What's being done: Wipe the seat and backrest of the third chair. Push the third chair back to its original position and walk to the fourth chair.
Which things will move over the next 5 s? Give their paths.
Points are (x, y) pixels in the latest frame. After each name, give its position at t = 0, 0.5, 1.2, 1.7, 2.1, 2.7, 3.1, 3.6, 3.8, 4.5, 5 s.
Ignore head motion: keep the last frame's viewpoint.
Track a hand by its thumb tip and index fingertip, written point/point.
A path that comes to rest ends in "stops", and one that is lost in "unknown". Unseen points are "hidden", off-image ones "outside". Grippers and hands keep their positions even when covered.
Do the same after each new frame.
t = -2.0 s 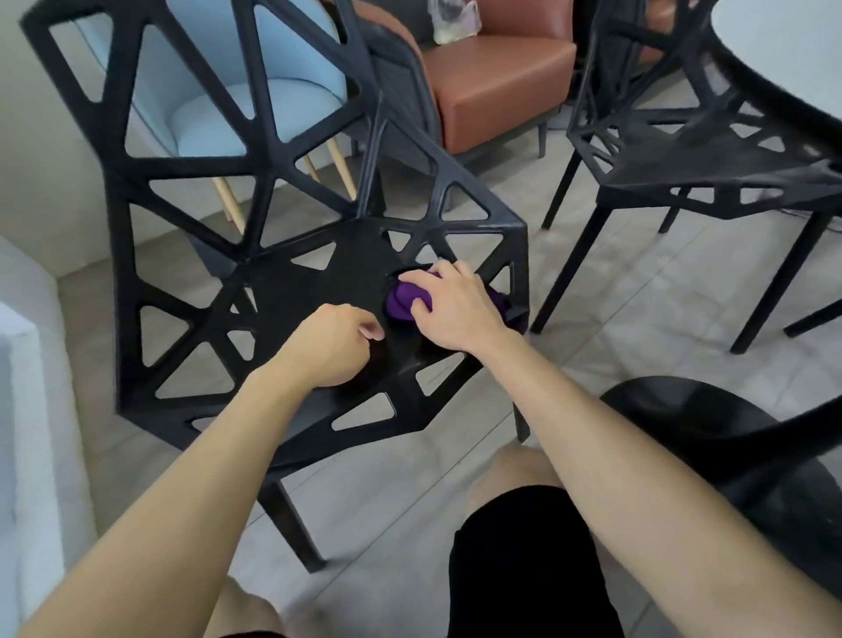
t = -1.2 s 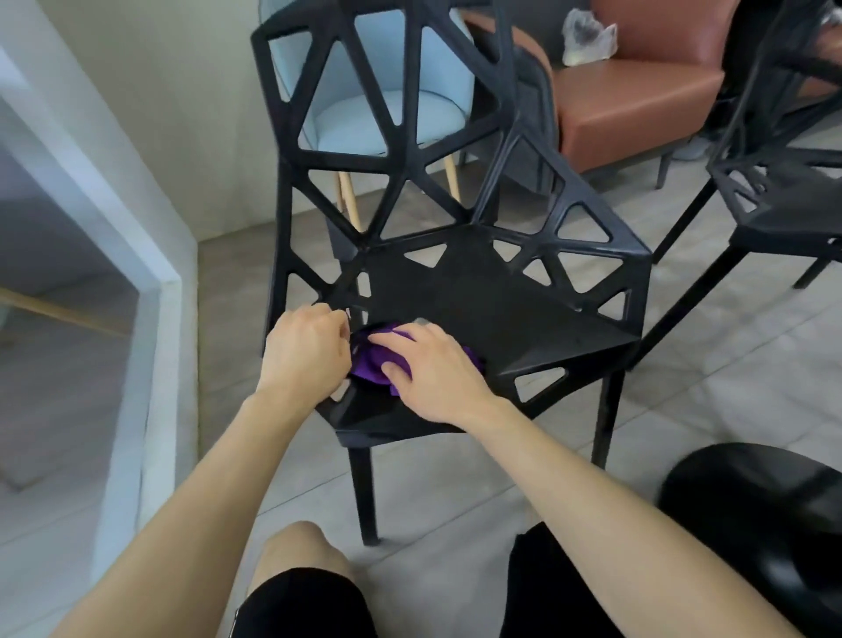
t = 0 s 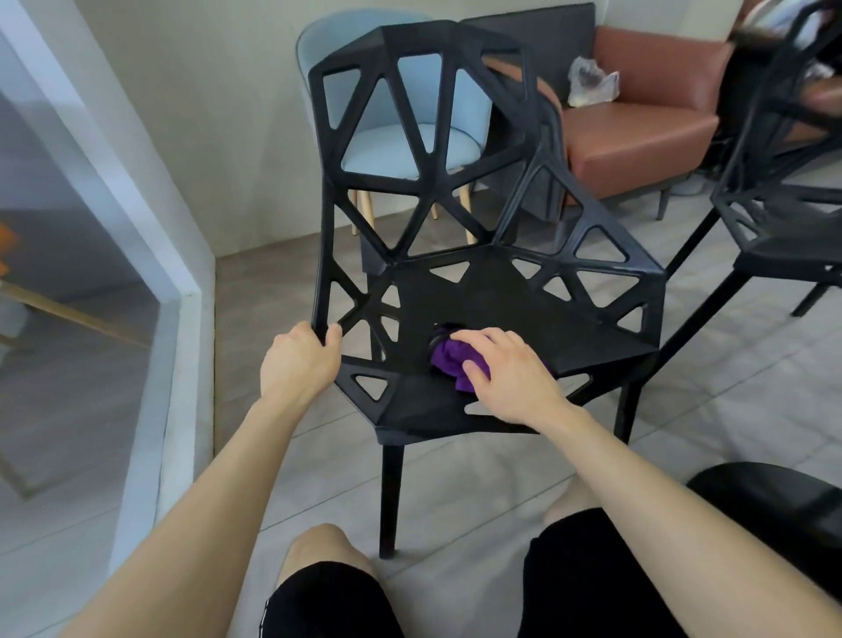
purple cloth: (460, 359) (474, 348) (639, 122) (571, 22) (503, 20) (383, 57) (360, 109) (279, 145) (259, 150) outside hidden
black lattice chair: (460, 270) (454, 274) (454, 274) (454, 274) (454, 274) (460, 251) (462, 268) (460, 294) (471, 291) (818, 342) (818, 342)
left hand: (333, 325)/(319, 349) (395, 310)/(392, 307) (418, 25)/(421, 68) outside/(439, 13) outside (470, 36)/(494, 52) (489, 80)/(496, 100) (386, 105)/(407, 114) (374, 101)/(400, 120) outside unknown
right hand: (468, 361)/(457, 334) (479, 376)/(477, 337) (625, 116)/(640, 126) (538, 9)/(594, 39) outside/(548, 24) (370, 31)/(370, 85) (335, 97)/(365, 113) (261, 145)/(305, 155) (236, 149)/(298, 162) outside unknown

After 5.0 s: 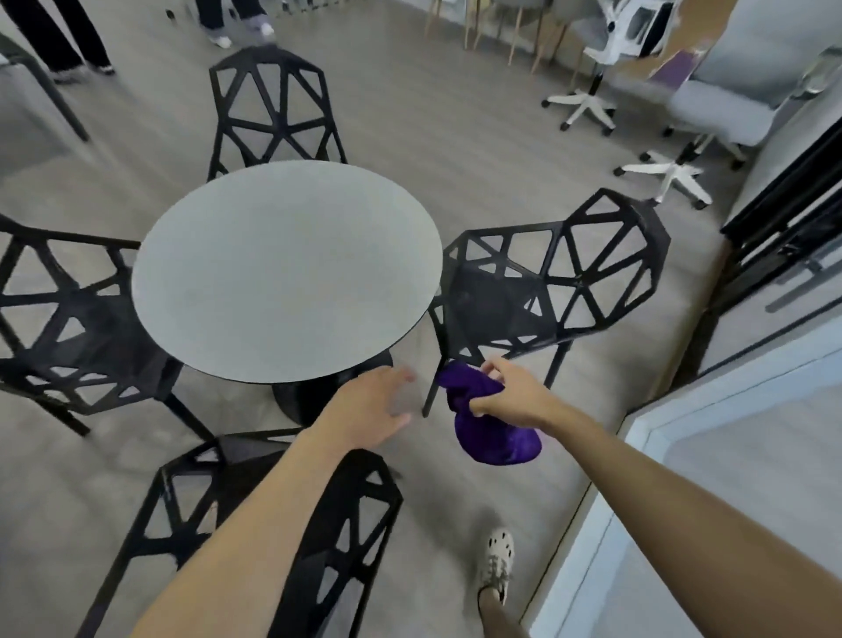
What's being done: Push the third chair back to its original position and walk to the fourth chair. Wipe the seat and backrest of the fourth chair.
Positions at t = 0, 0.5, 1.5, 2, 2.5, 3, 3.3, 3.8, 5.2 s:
purple cloth: (487, 421) (579, 273) (567, 141) (572, 144) (498, 120) (461, 150) (444, 182) (426, 225) (482, 244)
black lattice chair: (539, 289) (539, 289) (539, 289) (539, 289) (539, 289) (539, 289) (539, 289) (540, 323) (543, 318)
left hand: (408, 415)/(413, 374) (554, 242)/(554, 232) (554, 117)/(545, 131) (546, 158)/(543, 164) (502, 177)/(499, 190) (522, 195)/(525, 199) (487, 205)/(489, 212) (452, 245)/(471, 260) (510, 236)/(513, 237)
right hand: (472, 413)/(479, 387) (583, 275)/(569, 258) (574, 140)/(569, 139) (558, 133)/(559, 142) (483, 114)/(486, 122) (455, 155)/(451, 162) (442, 190)/(434, 194) (427, 235)/(422, 236) (484, 228)/(492, 246)

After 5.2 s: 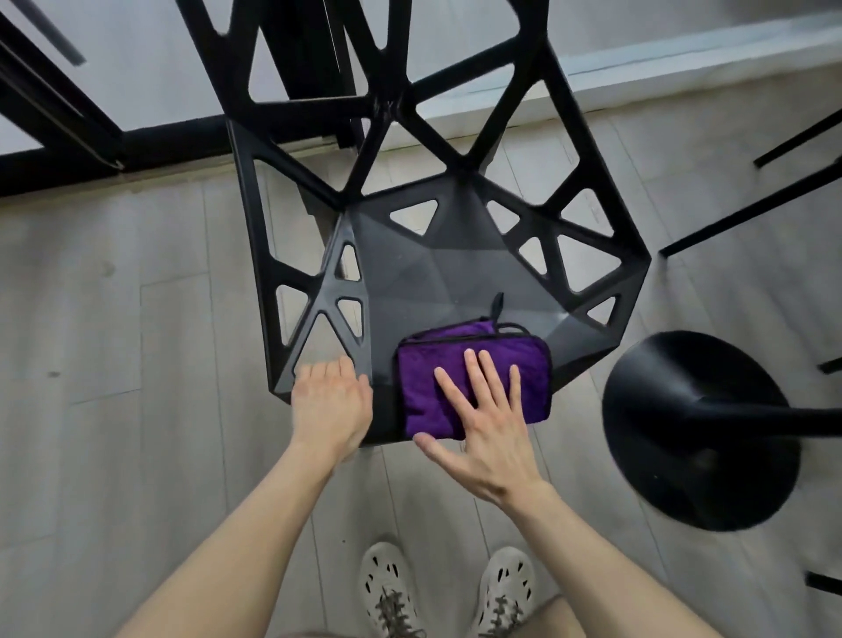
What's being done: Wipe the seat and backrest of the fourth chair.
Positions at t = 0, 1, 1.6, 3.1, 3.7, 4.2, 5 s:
purple cloth: (471, 379) (457, 322) (434, 266) (473, 200) (452, 202) (493, 315) (439, 303)
black lattice chair: (421, 230) (421, 202) (415, 189) (414, 193) (408, 193) (422, 193) (430, 192)
left hand: (358, 383)/(338, 388) (347, 303)/(336, 305) (357, 307)/(337, 300) (347, 310)/(336, 293) (345, 314)/(336, 299) (347, 313)/(335, 296) (294, 336)/(274, 297)
right hand: (423, 427)/(443, 365) (422, 342)/(418, 301) (409, 284)/(406, 247) (458, 216)/(456, 181) (426, 213)/(431, 174) (451, 330)/(460, 288) (402, 322)/(397, 285)

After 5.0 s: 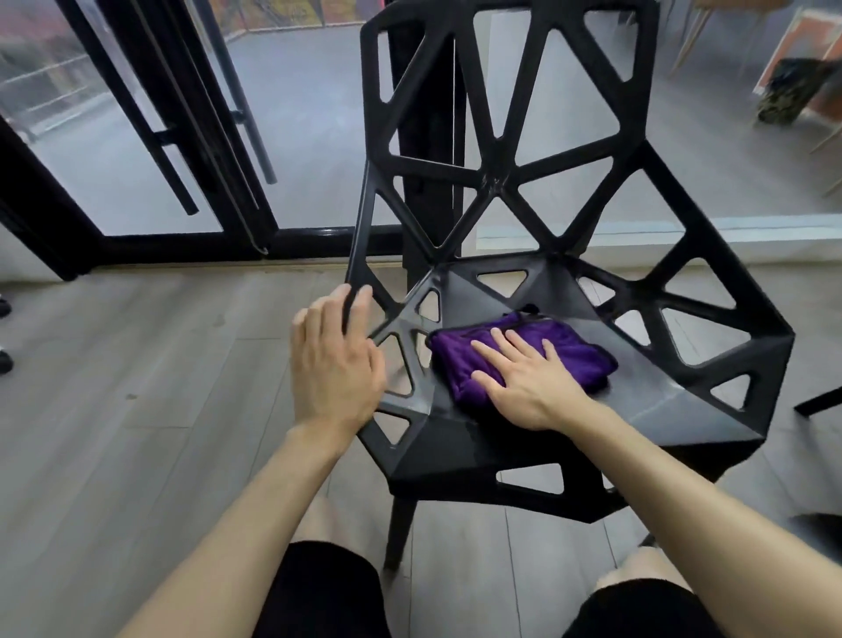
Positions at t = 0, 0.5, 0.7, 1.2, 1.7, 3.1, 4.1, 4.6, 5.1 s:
purple cloth: (518, 358) (454, 293) (435, 349) (476, 363) (445, 413) (524, 458) (642, 442) (731, 334) (636, 364)
black lattice chair: (520, 276) (515, 279) (512, 281) (513, 299) (512, 303) (514, 309) (515, 296) stops
left hand: (364, 341)/(358, 298) (339, 328)/(344, 352) (337, 324)/(345, 353) (332, 324)/(348, 348) (343, 326)/(351, 346) (411, 354)/(428, 354) (542, 368)/(557, 369) (550, 372)/(556, 378) (530, 373)/(553, 378)
right hand: (475, 367)/(475, 336) (424, 296)/(427, 275) (408, 368)/(402, 335) (471, 376)/(458, 352) (429, 445)/(408, 398) (493, 492)/(485, 437) (598, 434)/(617, 389) (772, 309)/(749, 349) (608, 383)/(600, 344)

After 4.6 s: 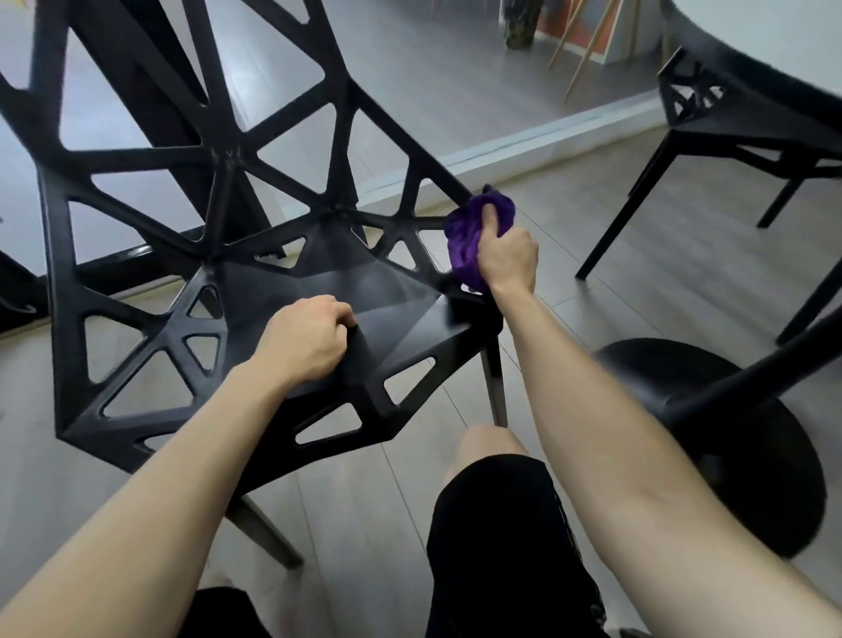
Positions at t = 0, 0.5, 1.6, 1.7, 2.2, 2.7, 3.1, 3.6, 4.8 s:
purple cloth: (476, 237) (406, 289) (268, 285) (262, 278) (204, 259) (162, 242) (117, 202) (50, 209) (51, 308)
black lattice chair: (276, 257) (280, 261) (235, 245) (237, 244) (242, 234) (233, 236) (236, 231) (232, 234) (233, 255)
left hand: (334, 324)/(353, 327) (317, 333)/(350, 328) (49, 269)/(88, 295) (45, 256)/(94, 281) (40, 255)/(92, 278) (40, 257)/(61, 272) (44, 257)/(61, 274) (40, 264)/(65, 270) (36, 349)/(43, 342)
right hand: (490, 206)/(495, 244) (386, 314)/(374, 282) (255, 294)/(288, 272) (255, 291)/(279, 262) (205, 272)/(195, 252) (155, 231)/(143, 203) (111, 189)/(101, 165) (40, 210)/(23, 180) (78, 331)/(31, 301)

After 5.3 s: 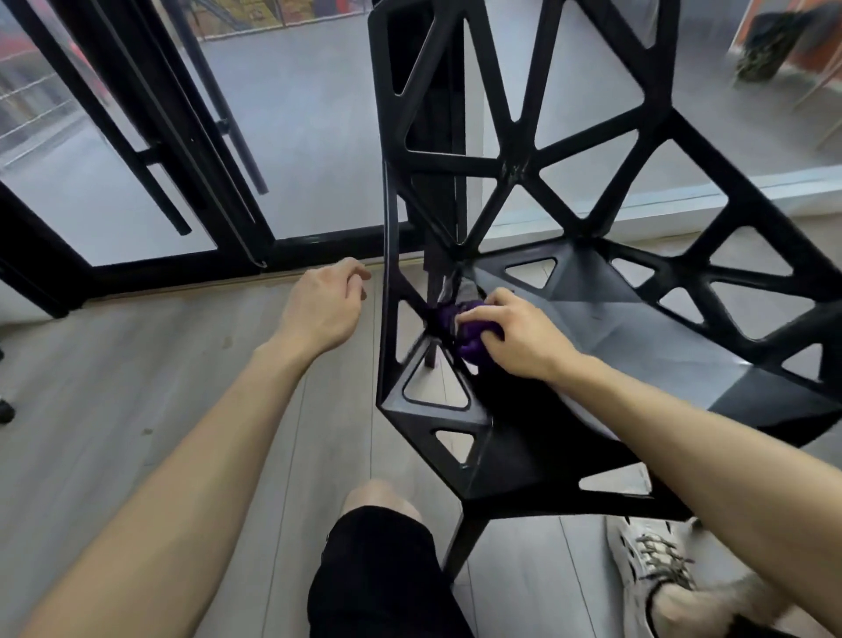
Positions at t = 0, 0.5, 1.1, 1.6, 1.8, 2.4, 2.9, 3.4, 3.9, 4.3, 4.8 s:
purple cloth: (471, 330) (494, 236) (470, 259) (518, 133) (501, 218) (523, 140) (482, 245) (563, 231) (576, 233) (536, 256) (677, 55)
black lattice chair: (539, 270) (544, 264) (541, 256) (532, 256) (532, 251) (527, 256) (532, 256) (536, 256) stops
left hand: (356, 271)/(367, 273) (402, 228)/(377, 205) (400, 250)/(399, 183) (461, 209)/(459, 170) (459, 209)/(460, 167) (451, 213)/(459, 160) (463, 219)/(462, 158) (472, 193)/(463, 151) (463, 211)/(456, 159) (464, 207)/(459, 157) (568, 189)/(571, 125)
right hand: (486, 325)/(456, 314) (501, 237)/(499, 214) (472, 266)/(464, 247) (505, 172)/(513, 124) (506, 233)/(503, 197) (522, 147)/(530, 117) (476, 255)/(471, 226) (559, 239)/(554, 222) (580, 239)/(575, 232) (541, 261)/(532, 253) (687, 98)/(685, 61)

